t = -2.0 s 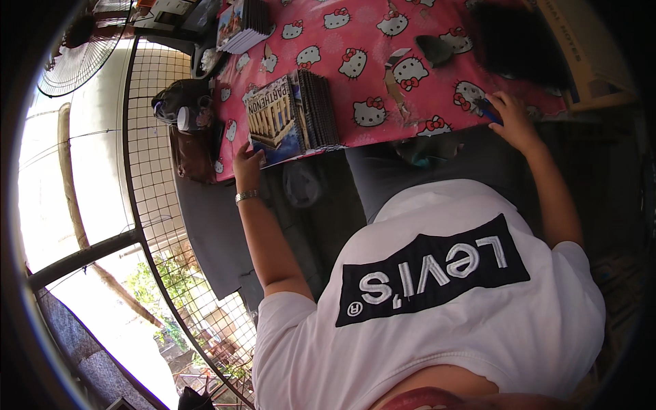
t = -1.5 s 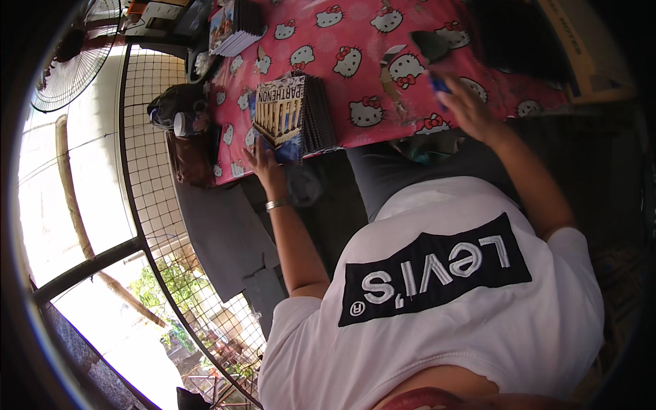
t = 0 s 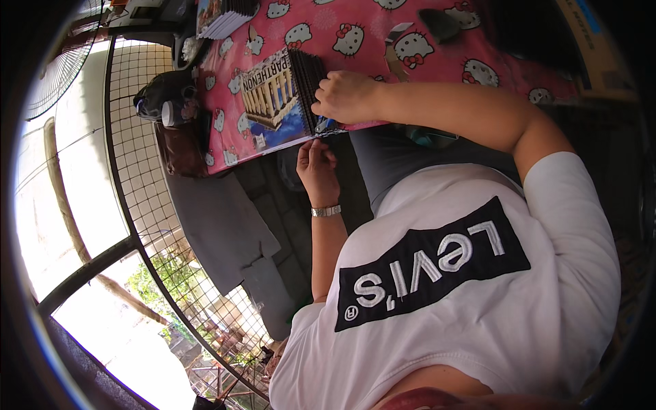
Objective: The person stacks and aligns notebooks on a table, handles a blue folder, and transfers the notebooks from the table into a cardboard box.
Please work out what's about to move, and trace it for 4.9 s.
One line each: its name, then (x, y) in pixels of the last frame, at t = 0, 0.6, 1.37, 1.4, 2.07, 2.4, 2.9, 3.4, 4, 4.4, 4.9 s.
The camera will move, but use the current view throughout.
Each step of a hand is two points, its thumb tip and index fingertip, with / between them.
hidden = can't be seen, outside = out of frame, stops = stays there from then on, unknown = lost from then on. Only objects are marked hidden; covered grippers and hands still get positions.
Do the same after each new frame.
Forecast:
blue-handled cutting pliers: (324, 122) (326, 112) (330, 111) (331, 112) (334, 122) (336, 122) (339, 122) (341, 117) (343, 121) (378, 102) (349, 119)
left hand: (312, 142)/(318, 139) (324, 135)/(322, 139) (322, 137)/(322, 138) (322, 137)/(322, 138) (327, 136)/(326, 136) (329, 135)/(327, 135) (331, 135)/(331, 134) (337, 145)/(330, 135) (343, 141)/(340, 130) (302, 170)/(302, 167) (272, 117)/(260, 111)
right hand: (331, 106)/(330, 104) (336, 98)/(330, 97) (337, 100)/(336, 96) (336, 99)/(335, 95) (342, 108)/(342, 104) (342, 106)/(343, 103) (349, 106)/(350, 104) (349, 103)/(350, 100) (348, 107)/(348, 102) (381, 109)/(375, 94) (359, 128)/(344, 109)

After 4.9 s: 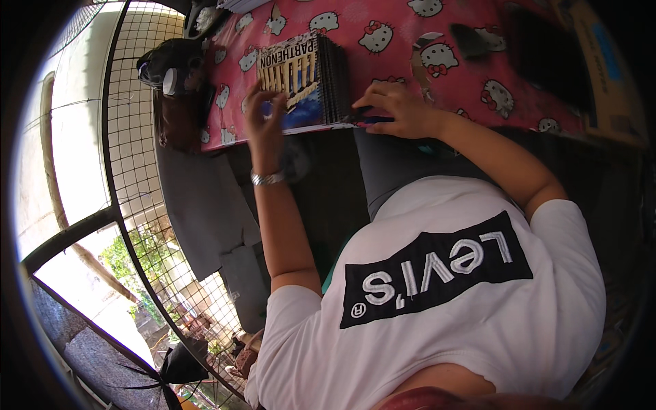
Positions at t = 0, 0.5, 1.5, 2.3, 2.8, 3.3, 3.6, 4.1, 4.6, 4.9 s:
blue-handled cutting pliers: (365, 116) (347, 121) (351, 116) (352, 119) (352, 114) (355, 113) (352, 114) (354, 113) stops
left hand: (285, 102)/(272, 93) (327, 101)/(315, 88) (330, 104)/(318, 86) (334, 108)/(318, 81) (338, 108)/(319, 74) stops
right hand: (373, 127)/(361, 105) (351, 136)/(339, 113) (359, 127)/(346, 107) (357, 127)/(353, 118) (358, 127)/(350, 116) (360, 125)/(350, 113) (358, 126)/(352, 116) (358, 126)/(354, 115) (360, 124)/(352, 114) (360, 122)/(355, 107)

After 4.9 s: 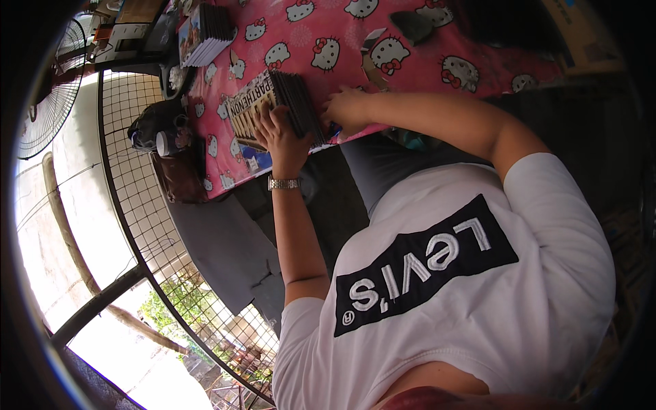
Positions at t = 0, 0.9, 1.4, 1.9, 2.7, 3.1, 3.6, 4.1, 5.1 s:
stack of Parthenon spiral notebooks: (273, 119) (275, 126) (282, 106) (274, 118) (273, 108) stops
blue-handled cutting pliers: (332, 129) (296, 80) (356, 76) (340, 92) (314, 132) (320, 122) (319, 130) (324, 128) (326, 131)
left hand: (309, 133)/(284, 107) (259, 153)/(268, 141) (227, 162)/(232, 150) (259, 169)/(292, 154) (308, 146)/(305, 151) (303, 149)/(306, 150) (308, 150)/(307, 151) (310, 151)/(308, 150) (315, 151)/(315, 148)
right hand: (336, 138)/(328, 125) (296, 88)/(293, 93) (337, 91)/(332, 91) (330, 96)/(325, 93) (320, 116)/(312, 113) (326, 106)/(322, 105) (325, 117)/(326, 114) (329, 114)/(329, 112) (332, 117)/(330, 114)

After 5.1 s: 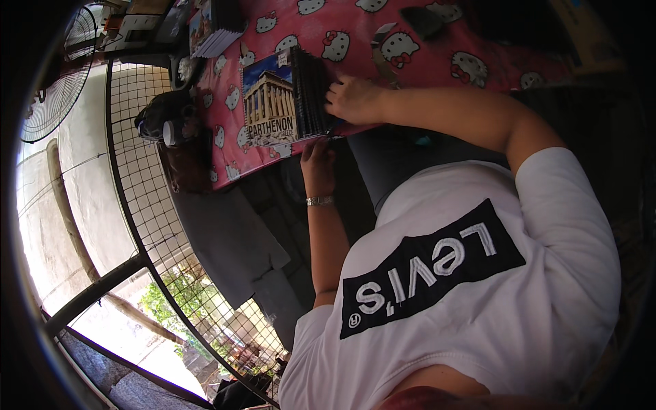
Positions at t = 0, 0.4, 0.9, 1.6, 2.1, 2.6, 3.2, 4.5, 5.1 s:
left hand: (323, 142)/(323, 139) (326, 137)/(325, 138) (327, 137)/(324, 137) (326, 144)/(324, 140) (334, 151)/(332, 139) (334, 143)/(331, 135) (337, 141)/(333, 139) (312, 111)/(294, 97) (311, 114)/(294, 97)
right hand: (341, 108)/(339, 105) (341, 107)/(339, 105) (340, 110)/(341, 107) (349, 109)/(350, 107) (346, 111)/(346, 108) (347, 116)/(346, 111) (350, 118)/(352, 115) (336, 141)/(322, 119) (331, 130)/(324, 112)

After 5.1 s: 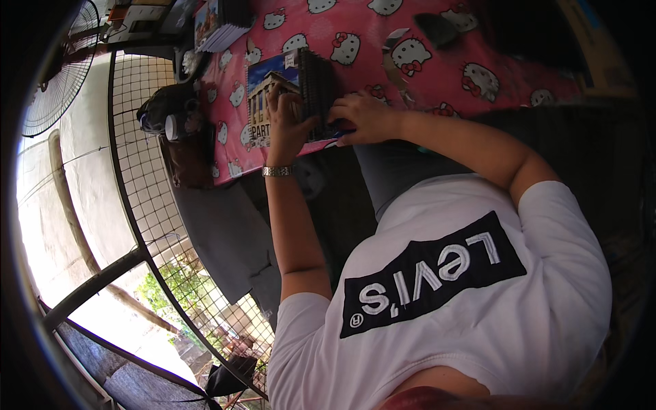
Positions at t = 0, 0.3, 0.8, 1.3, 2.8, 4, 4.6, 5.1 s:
left hand: (316, 119)/(299, 100) (317, 121)/(298, 99) (317, 120)/(296, 97) (326, 117)/(298, 91) (335, 114)/(297, 78) stops
right hand: (336, 136)/(330, 117) (340, 142)/(335, 122) (341, 140)/(334, 119) (343, 136)/(335, 116) (353, 138)/(337, 117) (351, 137)/(344, 120) stops

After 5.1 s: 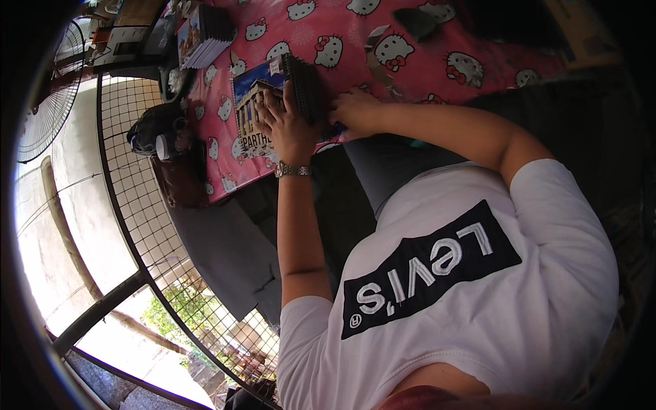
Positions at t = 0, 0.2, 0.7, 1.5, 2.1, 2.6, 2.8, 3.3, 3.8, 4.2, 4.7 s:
stack of Parthenon spiral notebooks: (273, 107) (273, 107) (273, 107) (270, 110) (241, 24) (228, 4) (228, 4) (233, 6) (233, 2) (225, 7) (225, 7)
blue-handled cutting pliers: (336, 131) (341, 123) (354, 103) (375, 70) stops
left hand: (319, 116)/(287, 83) (318, 115)/(285, 84) (319, 117)/(287, 85) (257, 145)/(279, 129) (237, 55)/(254, 48) (252, 39)/(245, 43) (245, 42)/(238, 48) (251, 19)/(245, 29) (257, 13)/(250, 26) (244, 22)/(242, 34) (260, 12)/(229, 21)
right hand: (344, 139)/(336, 122) (334, 140)/(343, 128) (341, 144)/(340, 128) (313, 100)/(308, 92) (269, 17)/(270, 15) outside outside outside outside outside outside

